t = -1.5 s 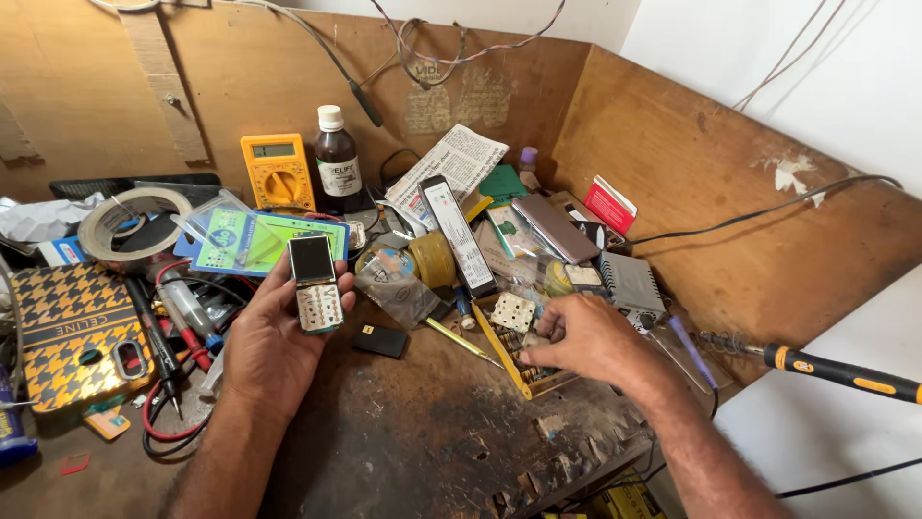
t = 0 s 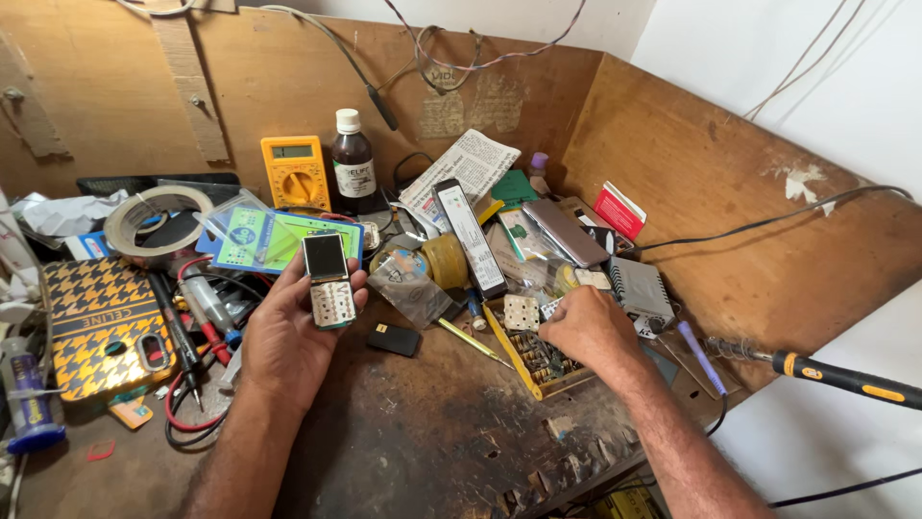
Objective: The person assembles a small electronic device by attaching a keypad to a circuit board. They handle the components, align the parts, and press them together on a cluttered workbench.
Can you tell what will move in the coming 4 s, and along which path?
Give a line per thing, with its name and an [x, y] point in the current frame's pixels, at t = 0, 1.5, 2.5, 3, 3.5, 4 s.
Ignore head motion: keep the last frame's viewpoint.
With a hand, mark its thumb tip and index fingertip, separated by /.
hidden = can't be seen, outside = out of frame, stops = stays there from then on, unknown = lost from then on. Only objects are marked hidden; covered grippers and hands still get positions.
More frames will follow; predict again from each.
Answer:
left hand: [308, 272]/[323, 240] [308, 272]/[321, 239] [311, 288]/[329, 265] stops
right hand: [540, 335]/[555, 332] [544, 341]/[561, 345] [448, 386]/[453, 383] [431, 388]/[448, 384] [519, 352]/[524, 351] [524, 318]/[543, 312]

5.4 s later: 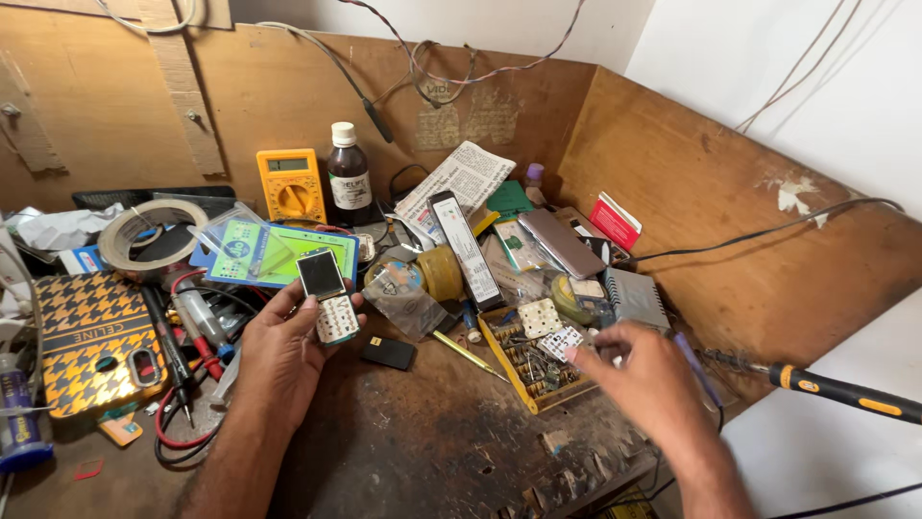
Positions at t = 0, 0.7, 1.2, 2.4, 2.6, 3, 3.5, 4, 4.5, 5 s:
phone circuit board with screen: [329, 296] [298, 308] [316, 318] hidden hidden hidden hidden hidden hidden hidden
yellow tray of small parts: [539, 360] [541, 359] [572, 341] [316, 299] [325, 302] [346, 311] [343, 304] [335, 301] stops
cream keypad membrane with clear plastic: [539, 317] [539, 317] [563, 303] [314, 238] [327, 237] [356, 241] [387, 209] [390, 223] [398, 214] [396, 228]
white keypad dome sheet: [560, 343] [560, 343] [597, 328] [357, 273] [368, 274] [378, 294] [391, 289] [393, 304] [404, 396] [404, 396]
left hand: [312, 296]/[325, 276] [280, 302]/[273, 287] [295, 308]/[280, 281] [295, 291]/[315, 266] [300, 299]/[323, 271] [312, 301]/[336, 272] [309, 301]/[340, 274] [314, 300]/[333, 272] [308, 300]/[333, 272] [305, 302]/[334, 273]
right hand: [567, 356]/[594, 341] [527, 403]/[595, 343] [568, 383]/[649, 340] [346, 349]/[406, 285] [373, 293]/[403, 262] [356, 255]/[381, 236] [393, 221]/[398, 222] [395, 236]/[399, 237] [404, 226]/[404, 226] [405, 240]/[406, 239]

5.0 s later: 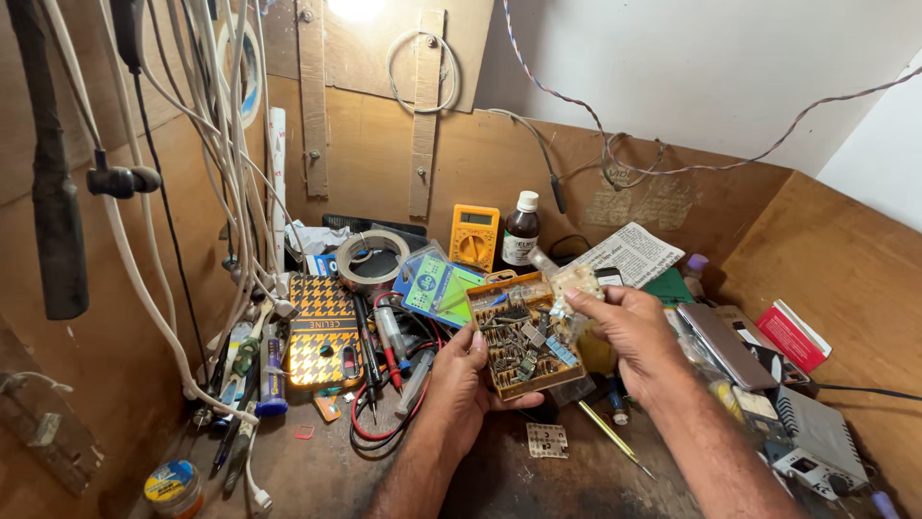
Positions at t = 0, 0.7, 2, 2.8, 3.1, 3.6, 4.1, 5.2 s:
yellow tray of small parts: [524, 336] [525, 342] [499, 319] [499, 318] [499, 317] [501, 318] [497, 320] [526, 331]
cream keypad membrane with clear plastic: [575, 284] [542, 304] [514, 301] [514, 299] [514, 299] [515, 301] [500, 293] [525, 305]
white keypad dome sheet: [547, 440] [547, 440] [547, 440] [547, 440] [547, 440] [547, 440] [547, 440] [561, 330]
small bent metal wire: hidden hidden hidden hidden hidden hidden [560, 339] [589, 438]
left hand: [480, 329]/[504, 310] [480, 328]/[508, 315] [474, 329]/[493, 315] [475, 325]/[495, 313] [478, 326]/[496, 315] [475, 327]/[496, 315] [459, 319]/[484, 308] [481, 317]/[511, 313]
right hand: [573, 296]/[572, 294] [542, 306]/[551, 302] [505, 352]/[503, 348] [496, 352]/[494, 356] [490, 360]/[496, 358] [493, 358]/[502, 360] [563, 355]/[570, 360] [562, 346]/[572, 351]

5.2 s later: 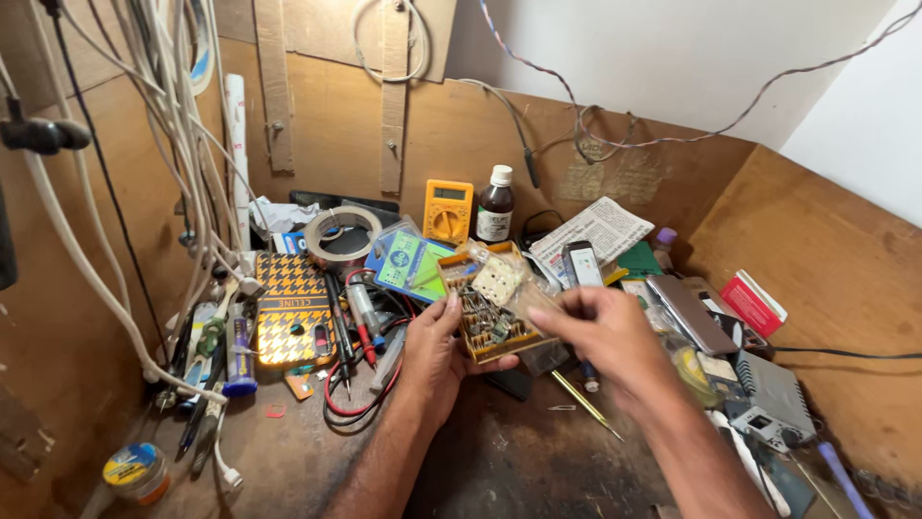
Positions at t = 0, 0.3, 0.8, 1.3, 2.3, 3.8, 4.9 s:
yellow tray of small parts: [498, 306] [514, 311] [534, 311] [592, 331] [653, 407] stops
cream keypad membrane with clear plastic: [497, 280] [510, 283] [545, 299] [602, 320] [664, 395] [650, 392] [650, 392]
white keypad dome sheet: [533, 303] [528, 308] [558, 323] [618, 338] [684, 418] [673, 417] [673, 417]
small bent metal wire: [562, 408] [562, 408] [562, 408] [562, 408] [562, 408] hidden [535, 351]
left hand: [453, 292]/[484, 288] [470, 300]/[497, 291] [493, 317]/[522, 301] [483, 298]/[517, 296] [458, 294]/[469, 285] [497, 339]/[500, 319] [428, 304]/[432, 281]
right hand: [535, 319]/[544, 324] [533, 290]/[577, 266] [511, 357]/[591, 276] [582, 372]/[639, 309] [642, 445]/[710, 384] [557, 417]/[570, 410] [531, 360]/[533, 343]

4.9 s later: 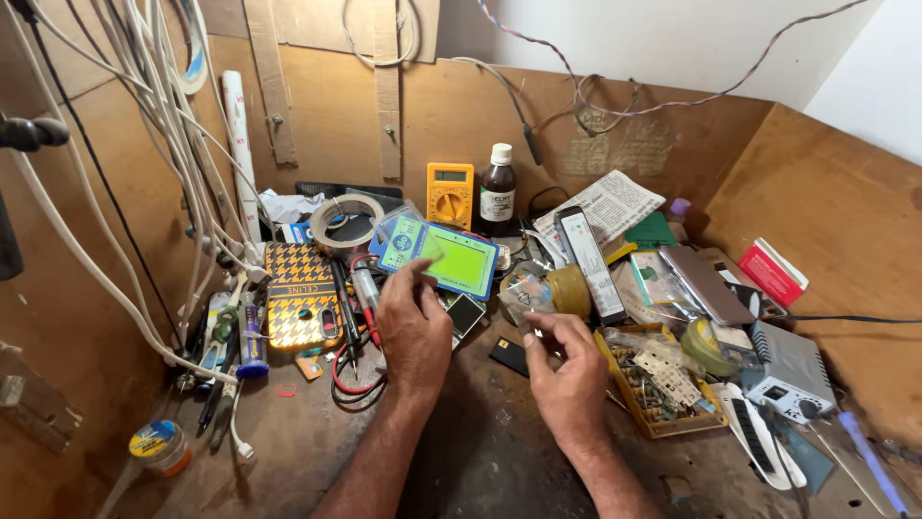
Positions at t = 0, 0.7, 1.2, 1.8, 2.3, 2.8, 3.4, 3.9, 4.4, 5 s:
small bent metal wire: [530, 326] [508, 324] [506, 341] [506, 298] [499, 315] [491, 320] stops
left hand: [425, 284]/[428, 261] [467, 319]/[447, 283] [453, 281]/[459, 284] [463, 307]/[460, 277] [461, 315]/[455, 272] stops
right hand: [530, 336]/[531, 318] [519, 340]/[518, 328] [518, 349]/[519, 335] [513, 300]/[512, 294] [505, 320]/[506, 316] [499, 324]/[497, 321] stops

